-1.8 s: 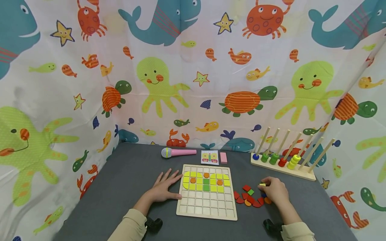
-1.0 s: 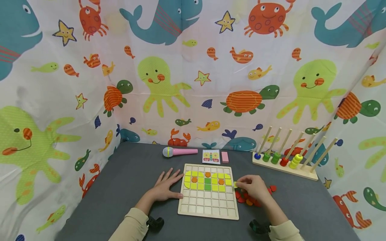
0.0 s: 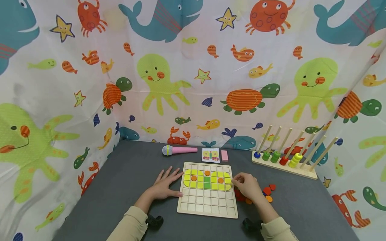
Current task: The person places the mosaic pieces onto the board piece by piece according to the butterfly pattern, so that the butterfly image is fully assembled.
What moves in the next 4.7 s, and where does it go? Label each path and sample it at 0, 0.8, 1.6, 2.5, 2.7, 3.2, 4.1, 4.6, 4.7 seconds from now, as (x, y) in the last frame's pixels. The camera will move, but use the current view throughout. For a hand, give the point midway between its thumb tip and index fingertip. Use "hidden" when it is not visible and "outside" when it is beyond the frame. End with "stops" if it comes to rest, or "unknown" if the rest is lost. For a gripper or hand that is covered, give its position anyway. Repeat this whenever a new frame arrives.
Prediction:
red quarter-circle tile: (237, 193) (237, 192) (231, 185) (186, 189) stops
right hand: (233, 181) (237, 191) (230, 183) (187, 186) (186, 187) (186, 189) (222, 182) (247, 181) (249, 181)

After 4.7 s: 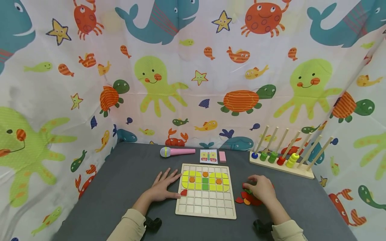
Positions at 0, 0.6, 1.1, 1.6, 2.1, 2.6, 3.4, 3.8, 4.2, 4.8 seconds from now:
red square tile: (245, 187) (244, 181) (219, 181) (196, 190) (191, 193) stops
red square tile: (244, 195) (244, 195) (244, 195) (244, 195) (244, 195) (244, 195) (244, 195) (244, 195) (245, 193) (221, 184)
right hand: (246, 181) (245, 181) (221, 179) (198, 187) (191, 190) (191, 190) (227, 189) (242, 193) (243, 191) (220, 182)

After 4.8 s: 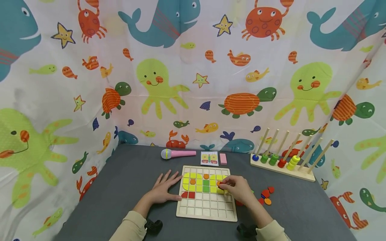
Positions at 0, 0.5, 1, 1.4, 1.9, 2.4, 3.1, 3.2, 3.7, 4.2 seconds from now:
red square tile: (222, 185) (201, 193) stops
green square tile: (250, 192) (250, 192) (250, 192) (250, 192) (249, 192) (249, 192) (243, 188) (239, 185) (213, 189) (206, 196)
right hand: (221, 184) (202, 191) (198, 193) (206, 190) (230, 186) (250, 187) (244, 185) (241, 183) (216, 187) (207, 194)

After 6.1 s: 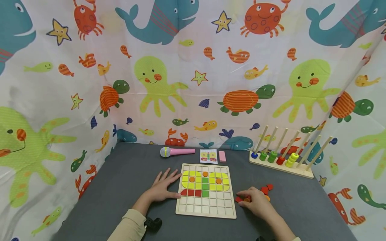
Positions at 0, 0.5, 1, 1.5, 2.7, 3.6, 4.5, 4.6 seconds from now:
red square tile: hidden hidden hidden (251, 196) (215, 191) (213, 194) stops
right hand: (238, 198) (237, 193) (243, 189) (251, 195) (217, 188) (220, 189) (257, 184) (260, 185)

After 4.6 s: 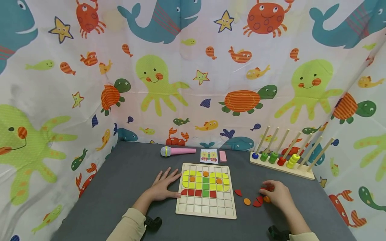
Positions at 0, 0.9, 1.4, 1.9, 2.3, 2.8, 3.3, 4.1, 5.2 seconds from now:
red quarter-circle tile: (238, 192) (238, 192) (238, 192) hidden hidden hidden (238, 192) (239, 186) (228, 195)
red square tile: (265, 189) (255, 182) (237, 180) (221, 192) stops
right hand: (261, 186) (254, 183) (235, 180) (222, 188) (221, 191) (222, 191) (238, 185) (240, 186) (228, 193)

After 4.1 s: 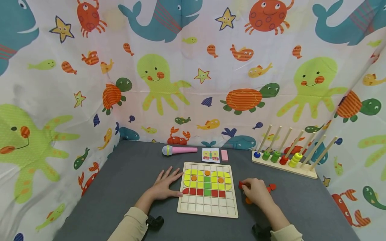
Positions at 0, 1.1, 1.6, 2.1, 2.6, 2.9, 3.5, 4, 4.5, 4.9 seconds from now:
red quarter-circle tile: (241, 185) (230, 194) stops
red quarter-circle tile: (262, 198) (262, 198) (262, 198) (262, 198) (262, 197) (262, 197) (260, 196) (240, 193) (230, 201) (230, 201)
right hand: (242, 185) (230, 192) (232, 191) (252, 194) (260, 197) (259, 196) (259, 195) (240, 190) (232, 198) (237, 190)

